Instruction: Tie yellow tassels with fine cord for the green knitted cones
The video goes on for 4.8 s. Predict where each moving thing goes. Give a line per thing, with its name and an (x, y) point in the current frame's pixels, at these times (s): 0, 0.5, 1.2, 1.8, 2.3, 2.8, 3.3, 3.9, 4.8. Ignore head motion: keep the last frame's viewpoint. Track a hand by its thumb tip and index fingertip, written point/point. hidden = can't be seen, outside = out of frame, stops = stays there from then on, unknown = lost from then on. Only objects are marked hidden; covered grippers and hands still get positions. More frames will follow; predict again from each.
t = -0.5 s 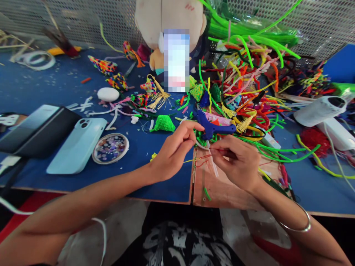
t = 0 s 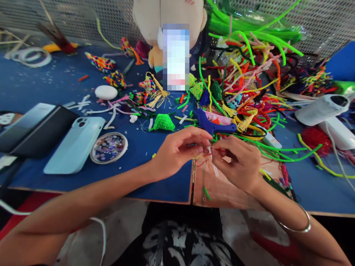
yellow tassel: (154, 156) (154, 156) hidden hidden hidden hidden hidden hidden (180, 160)
left hand: (205, 148)/(210, 141) (209, 156)/(208, 144) (210, 157)/(209, 146) (210, 162)/(211, 150) (210, 162)/(211, 151) (209, 160)/(211, 150) (209, 158)/(211, 148) (207, 157)/(210, 149) (206, 155)/(210, 151)
right hand: (216, 148)/(212, 153) (215, 153)/(210, 159) (218, 155)/(211, 161) (216, 156)/(214, 167) (213, 159)/(214, 171) (213, 157)/(211, 164) (213, 153)/(209, 156) (212, 153)/(209, 156) (210, 152)/(207, 155)

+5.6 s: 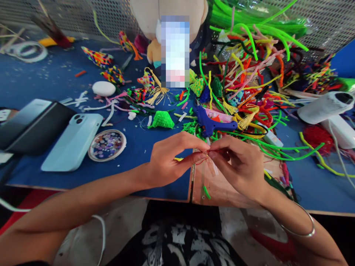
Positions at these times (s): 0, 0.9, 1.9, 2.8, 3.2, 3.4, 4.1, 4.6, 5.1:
right hand: (212, 152)/(208, 152) (211, 151)/(209, 157) (212, 151)/(209, 152) (213, 152)/(210, 158) (213, 153)/(211, 161) (213, 153)/(210, 159) (211, 153)/(209, 157) stops

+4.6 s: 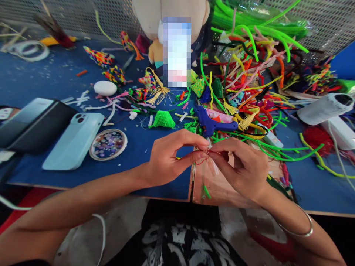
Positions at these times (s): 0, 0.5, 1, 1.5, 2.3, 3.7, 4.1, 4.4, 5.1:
left hand: (205, 153)/(207, 147) (206, 154)/(208, 149) (208, 157)/(211, 152) (209, 157)/(211, 153) (207, 154)/(211, 146) (207, 156)/(209, 149) (206, 156)/(209, 145) (207, 156)/(210, 146) (209, 157)/(211, 150)

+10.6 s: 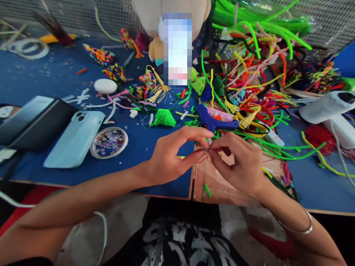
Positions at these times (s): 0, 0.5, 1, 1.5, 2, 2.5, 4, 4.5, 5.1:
left hand: (205, 151)/(212, 135) (205, 152)/(212, 137) (204, 151)/(211, 140) (204, 152)/(212, 143) (206, 152)/(212, 143) (210, 149)/(211, 146) (213, 147)/(209, 149) (210, 144)/(205, 152) (207, 151)/(210, 150)
right hand: (214, 149)/(211, 153) (215, 150)/(213, 153) (213, 151)/(212, 152) (215, 152)/(214, 154) (216, 149)/(214, 154) (216, 148)/(214, 152) (216, 149)/(213, 154) (211, 148)/(208, 148) (208, 150)/(205, 148)

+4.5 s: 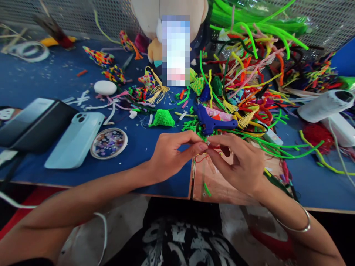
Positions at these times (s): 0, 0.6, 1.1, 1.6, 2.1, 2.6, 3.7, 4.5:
left hand: (208, 143)/(203, 151) (205, 150)/(208, 148) (206, 150)/(206, 148) (206, 149)/(205, 147) (207, 150)/(207, 147) (208, 153)/(209, 149) (209, 151)/(209, 149) (205, 154)/(208, 150)
right hand: (209, 148)/(206, 147) (207, 149)/(203, 148) (204, 154)/(205, 147) (211, 148)/(210, 147) (215, 150)/(211, 153) (216, 151)/(212, 156) (213, 154)/(210, 155) (214, 153)/(213, 156)

